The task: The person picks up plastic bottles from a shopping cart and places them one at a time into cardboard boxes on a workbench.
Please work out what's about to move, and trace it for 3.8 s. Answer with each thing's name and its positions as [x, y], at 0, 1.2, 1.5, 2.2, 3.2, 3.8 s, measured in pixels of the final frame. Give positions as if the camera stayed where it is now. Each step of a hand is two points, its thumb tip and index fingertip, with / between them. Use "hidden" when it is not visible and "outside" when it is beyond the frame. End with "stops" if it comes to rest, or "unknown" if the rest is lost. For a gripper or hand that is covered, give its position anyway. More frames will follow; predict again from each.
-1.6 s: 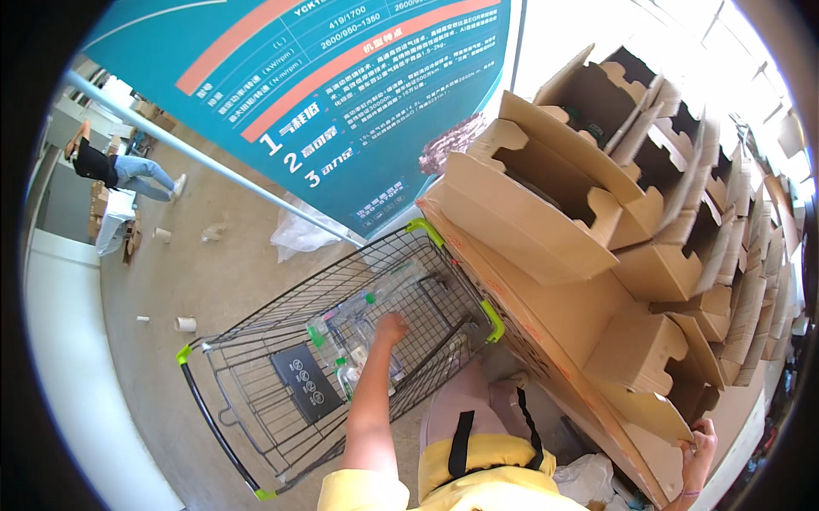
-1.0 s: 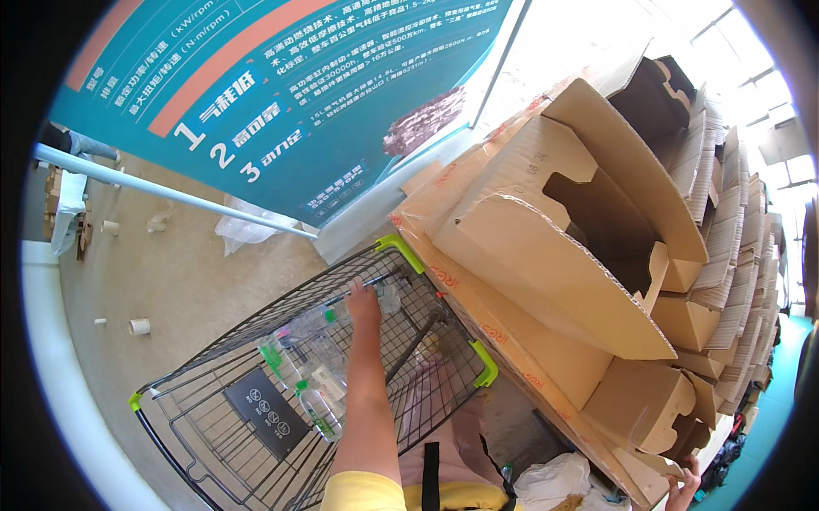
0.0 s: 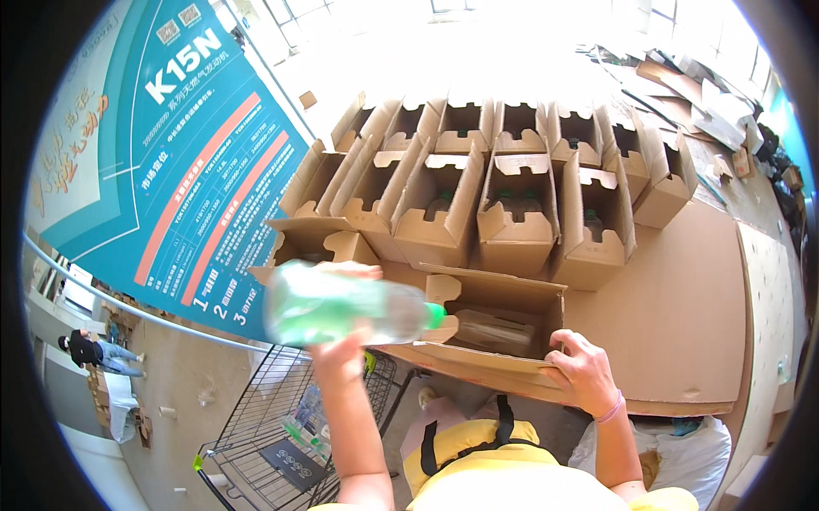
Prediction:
clear plastic bottle with green label: [352, 309] [502, 318] [502, 318] hidden hidden hidden
brown cardboard box with flaps: [493, 328] [493, 328] [495, 323] [493, 323] [645, 319] [654, 245]
left hand: [369, 336]/[340, 264] [494, 327]/[493, 307] [430, 321]/[424, 302] [419, 346]/[470, 306] [597, 378]/[624, 333] [627, 282]/[637, 260]
right hand: [545, 373]/[556, 367] [549, 363]/[565, 328] [544, 351]/[558, 327] [549, 352]/[557, 346] [628, 355]/[650, 337] [637, 268]/[652, 248]

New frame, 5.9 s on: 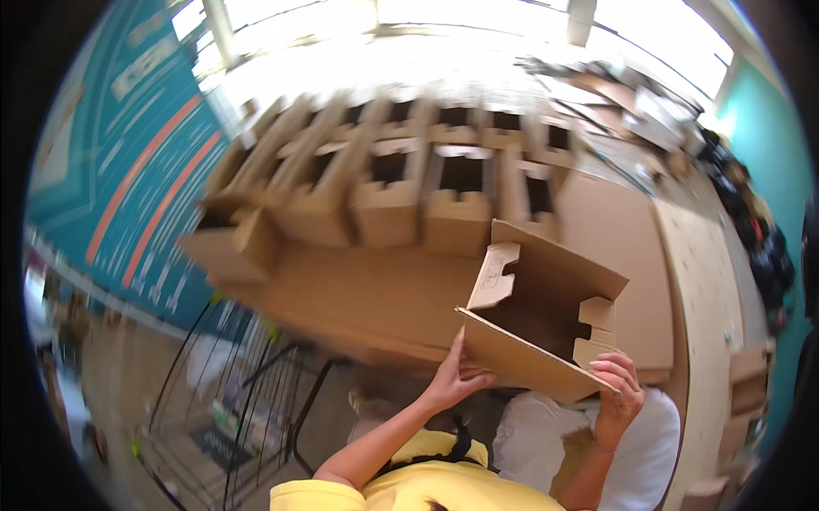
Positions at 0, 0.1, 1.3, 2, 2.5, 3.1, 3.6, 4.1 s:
brown cardboard box with flaps: [543, 316] [538, 318] [357, 306] stops
clear bottle with white label and green cap: hidden hidden [298, 482] [263, 442] [168, 310] [371, 324] [373, 313] [373, 313]
left hand: [511, 384]/[484, 339] [491, 385]/[456, 344] [293, 478]/[286, 487] [268, 440]/[249, 440] [182, 332]/[173, 283] [359, 327]/[370, 312] [343, 295]/[344, 285] [250, 451]/[249, 452]
right hand: [628, 373]/[621, 368] [606, 375]/[600, 369] [426, 344]/[411, 323] [409, 352]/[412, 339] [398, 366]/[385, 351] [403, 365]/[400, 357] [415, 358]/[403, 347] [436, 326]/[439, 314]

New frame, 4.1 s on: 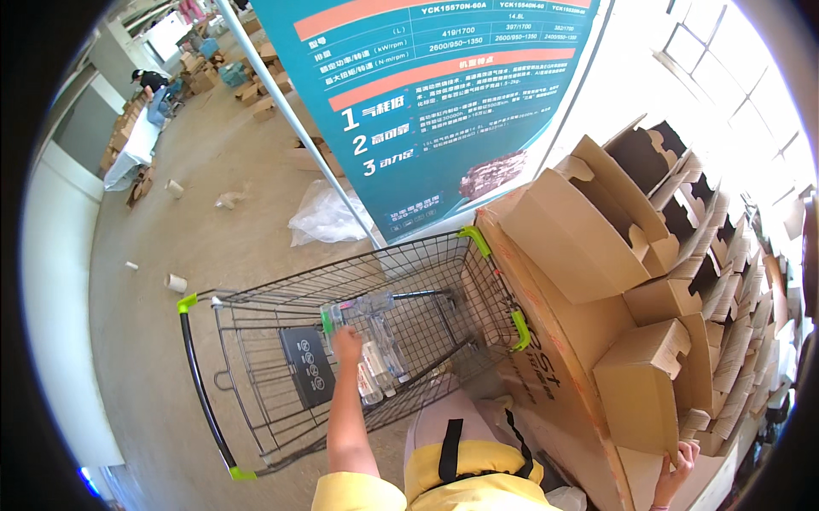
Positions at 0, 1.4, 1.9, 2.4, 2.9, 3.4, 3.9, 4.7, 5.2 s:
brown cardboard box with flaps: [653, 383] [653, 383] [653, 383] [653, 383] [641, 384] [634, 384] [632, 381] [653, 484] [661, 470]
clear plastic bottle with green label: [335, 331] [441, 298] [692, 392] [620, 370] [656, 386] hidden hidden hidden hidden
left hand: [358, 334]/[355, 333] [455, 319]/[437, 285] [670, 408]/[694, 373] [596, 394]/[598, 390] [624, 387]/[644, 364] [633, 371]/[667, 341] [603, 360]/[654, 365] outside/[669, 494] outside/[674, 497]
right hand: [665, 454]/[671, 448] [650, 449]/[658, 436] [643, 452]/[651, 442] [630, 454]/[635, 442] [641, 437]/[662, 428] [643, 427]/[654, 428] [648, 431]/[651, 427] [674, 502]/[678, 491] [664, 485]/[666, 472]

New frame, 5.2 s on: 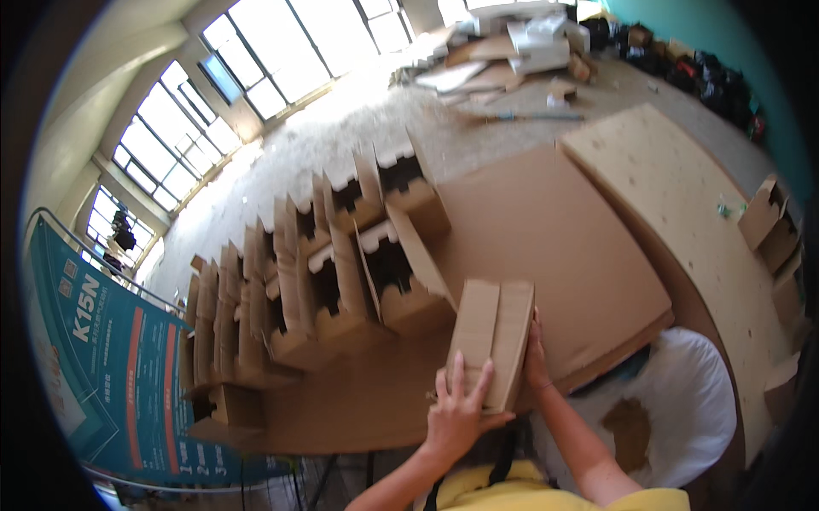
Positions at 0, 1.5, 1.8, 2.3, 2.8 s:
brown cardboard box with flaps: [490, 345] [496, 328] [497, 334] [499, 275] [463, 245]
left hand: [510, 413]/[493, 363] [497, 389]/[484, 344] [490, 404]/[485, 357] [495, 330]/[510, 294] [483, 275]/[480, 244]
right hand: [533, 326]/[527, 310] [515, 380]/[502, 375] [516, 383]/[512, 375] [546, 310]/[531, 310] [613, 250]/[614, 192]

